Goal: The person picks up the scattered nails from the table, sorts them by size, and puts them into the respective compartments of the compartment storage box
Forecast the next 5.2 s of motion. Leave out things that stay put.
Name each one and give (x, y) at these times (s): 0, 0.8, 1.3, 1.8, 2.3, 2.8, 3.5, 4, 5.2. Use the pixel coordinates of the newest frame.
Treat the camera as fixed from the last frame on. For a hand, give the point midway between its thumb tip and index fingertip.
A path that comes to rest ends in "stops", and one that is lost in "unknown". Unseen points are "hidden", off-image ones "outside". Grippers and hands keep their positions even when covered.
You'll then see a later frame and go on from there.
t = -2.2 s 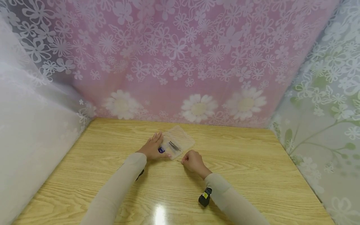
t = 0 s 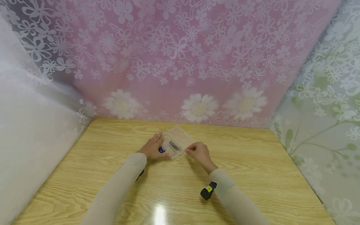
small dark nail: (199, 158) (199, 158) (199, 159) (199, 159) (192, 156) (179, 152) (175, 151) hidden hidden
right hand: (189, 150) (205, 158) (204, 159) (204, 160) (195, 154) (184, 152) (178, 151) (182, 149) (195, 157)

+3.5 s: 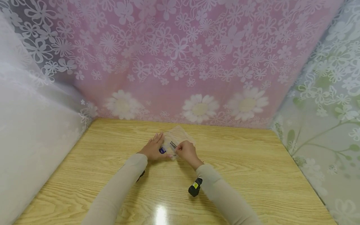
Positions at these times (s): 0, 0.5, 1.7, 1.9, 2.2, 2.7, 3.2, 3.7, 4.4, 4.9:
small dark nail: (192, 156) (192, 156) (192, 156) (192, 156) (192, 156) (192, 156) (183, 153) (176, 151) (175, 151) hidden
right hand: (179, 151) (182, 150) (196, 157) (196, 158) (197, 159) (198, 159) (188, 152) (181, 150) (180, 150) (189, 150)

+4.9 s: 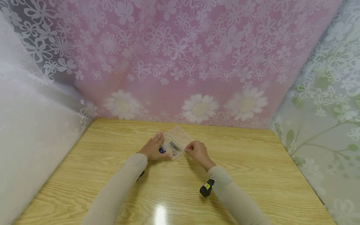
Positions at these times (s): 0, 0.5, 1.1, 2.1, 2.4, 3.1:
small dark nail: hidden (201, 163) (201, 163) (199, 160) (191, 155) (176, 150)
right hand: (189, 150) (199, 152) (207, 161) (203, 159) (195, 155) (180, 149)

